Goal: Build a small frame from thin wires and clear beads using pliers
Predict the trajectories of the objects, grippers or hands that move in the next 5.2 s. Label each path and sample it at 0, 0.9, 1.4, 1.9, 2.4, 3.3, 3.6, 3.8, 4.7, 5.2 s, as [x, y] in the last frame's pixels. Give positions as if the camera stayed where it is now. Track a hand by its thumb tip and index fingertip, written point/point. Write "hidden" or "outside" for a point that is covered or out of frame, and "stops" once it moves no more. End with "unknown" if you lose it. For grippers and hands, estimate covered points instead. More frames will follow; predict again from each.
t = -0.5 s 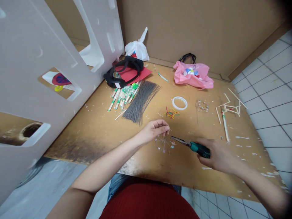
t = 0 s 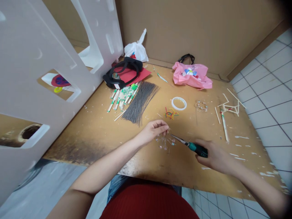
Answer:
teal-handled needle-nose pliers: [191, 146] [194, 139] [184, 136] [185, 136] [181, 135] [179, 136] [179, 136] [180, 136] [186, 136] [186, 134]
wire frame with clear beads: [165, 141] [168, 131] [168, 131] [167, 131] [163, 131] [161, 130] [161, 131] [162, 131] [165, 131] [166, 132]
left hand: [170, 127]/[168, 130] [167, 124]/[165, 126] [169, 126]/[166, 126] [168, 121]/[167, 127] [165, 119]/[163, 127] [162, 118]/[160, 127] [161, 118]/[161, 127] [161, 118]/[161, 127] [170, 125]/[166, 125] [167, 123]/[166, 123]
right hand: [200, 156]/[192, 151] [200, 150]/[193, 138] [190, 144]/[186, 135] [189, 143]/[186, 134] [185, 140]/[186, 131] [183, 141]/[185, 132] [184, 141]/[185, 133] [184, 142]/[186, 133] [190, 141]/[191, 133] [190, 140]/[192, 131]

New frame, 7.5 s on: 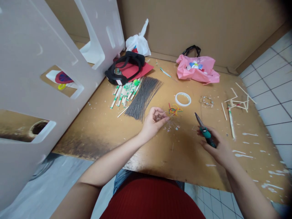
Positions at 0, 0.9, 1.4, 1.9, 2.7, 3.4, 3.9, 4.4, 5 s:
teal-handled needle-nose pliers: [205, 131] [188, 123] stops
wire frame with clear beads: [171, 125] [170, 124] [173, 130] [172, 127] [174, 130] [175, 131] [173, 132] [174, 130] [174, 128]
left hand: [170, 119]/[162, 113] [169, 118]/[163, 111] [173, 121]/[168, 121] [171, 118]/[167, 118] [171, 127]/[172, 127] [172, 128]/[173, 125] [170, 129]/[171, 130] [171, 125]/[170, 124] [170, 123]/[167, 127]
right hand: [199, 139]/[199, 127] [179, 126]/[174, 123] [179, 128]/[175, 127] [181, 125]/[177, 125] [178, 133]/[173, 126] [177, 133]/[174, 128] [176, 130]/[176, 131] [180, 127]/[178, 127] [181, 124]/[179, 124]

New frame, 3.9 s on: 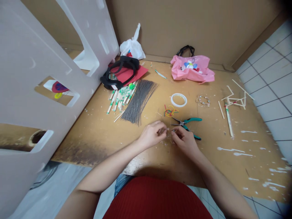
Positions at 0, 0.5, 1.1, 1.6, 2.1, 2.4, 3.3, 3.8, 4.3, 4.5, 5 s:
wire frame with clear beads: [169, 134] [169, 132] [169, 130] [167, 127] [167, 126] [167, 126] [163, 126] [162, 128] stops
short thin wire piece: [160, 114] [160, 114] [160, 114] [160, 114] [160, 114] [160, 114] [160, 114] [160, 114] [155, 106] [153, 103] [162, 112]
left hand: [165, 132]/[166, 132] [165, 127]/[164, 126] [165, 125]/[162, 129] [163, 121]/[162, 125] [162, 121]/[162, 124] [162, 121]/[162, 124] [156, 119]/[156, 120] [147, 109]/[142, 118] [144, 106]/[143, 115] [146, 106]/[148, 107] [159, 112]/[160, 113]
right hand: [171, 133]/[171, 133] [174, 129]/[174, 129] [176, 126]/[174, 126] [174, 126]/[171, 124] [174, 127]/[170, 124] [173, 127]/[171, 123] [175, 128]/[173, 123] [163, 113]/[163, 114] [157, 110]/[156, 110] [163, 106]/[159, 105] [166, 112]/[163, 114]

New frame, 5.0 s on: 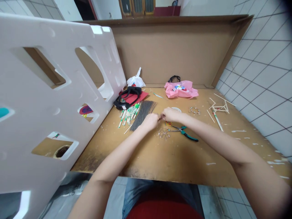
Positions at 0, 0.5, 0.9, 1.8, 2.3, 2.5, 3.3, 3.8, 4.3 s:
teal-handled needle-nose pliers: [181, 130] [181, 130] [181, 130] [181, 130] [182, 130] [187, 123] [187, 128] [181, 128] [183, 129]
short thin wire piece: [161, 118] [164, 128] [165, 130] [165, 129] [162, 131] [161, 131] [160, 130] [160, 126] [157, 127]
left hand: [160, 120]/[160, 121] [164, 126]/[163, 127] [166, 128]/[163, 130] [165, 130]/[162, 132] [164, 129]/[162, 131] [163, 128]/[162, 131] [163, 128]/[161, 130] [161, 125]/[160, 127] [160, 125]/[157, 127]
right hand: [164, 119]/[163, 121] [164, 127]/[165, 128] [165, 132]/[167, 131] [171, 130]/[172, 128] [187, 134]/[184, 129] [189, 129]/[188, 123] [190, 132]/[189, 126] [184, 130]/[185, 126] [185, 130]/[186, 126]

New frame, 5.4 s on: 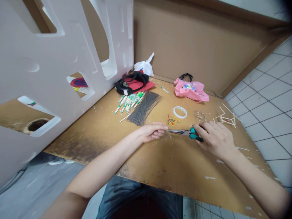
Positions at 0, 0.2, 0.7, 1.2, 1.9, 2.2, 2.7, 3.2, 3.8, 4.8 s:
teal-handled needle-nose pliers: [191, 133] [191, 133] [191, 133] [192, 135] [198, 134] [188, 134] [186, 134] [185, 135] [186, 135] [186, 140]
left hand: [169, 128]/[163, 129] [168, 129]/[163, 129] [168, 128]/[162, 129] [173, 130]/[168, 131] [170, 125]/[163, 130] [171, 126]/[162, 130] [171, 127]/[161, 131] [171, 128]/[161, 131] [171, 129]/[161, 132] [163, 120]/[159, 126]
right hand: [195, 134]/[193, 127] [196, 134]/[194, 127] [196, 134]/[194, 127] [198, 138]/[197, 135] [201, 134]/[200, 129] [194, 133]/[192, 129] [192, 133]/[189, 129] [192, 133]/[190, 130] [192, 133]/[189, 129] [190, 145]/[185, 136]

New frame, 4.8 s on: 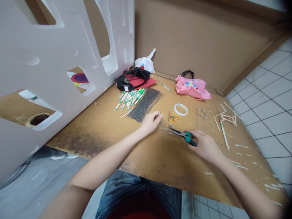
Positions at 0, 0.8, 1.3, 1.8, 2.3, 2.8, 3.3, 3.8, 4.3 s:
wire frame with clear beads: [166, 129] [166, 129] [166, 129] [167, 129] [168, 140] [169, 145] [170, 145] [172, 143] [170, 138]
left hand: [164, 117]/[160, 122] [172, 135]/[169, 138] [173, 135]/[169, 136] [167, 123]/[166, 125] [173, 127]/[170, 131] [173, 131]/[171, 135] [174, 132]/[173, 135] [177, 131]/[175, 134] [175, 126]/[172, 128]
right hand: [191, 141]/[186, 133] [188, 134]/[184, 133] [177, 138]/[175, 140] [185, 130]/[184, 130] [180, 136]/[177, 135] [179, 138]/[175, 138] [180, 136]/[178, 139] [184, 131]/[180, 132] [176, 139]/[175, 136]

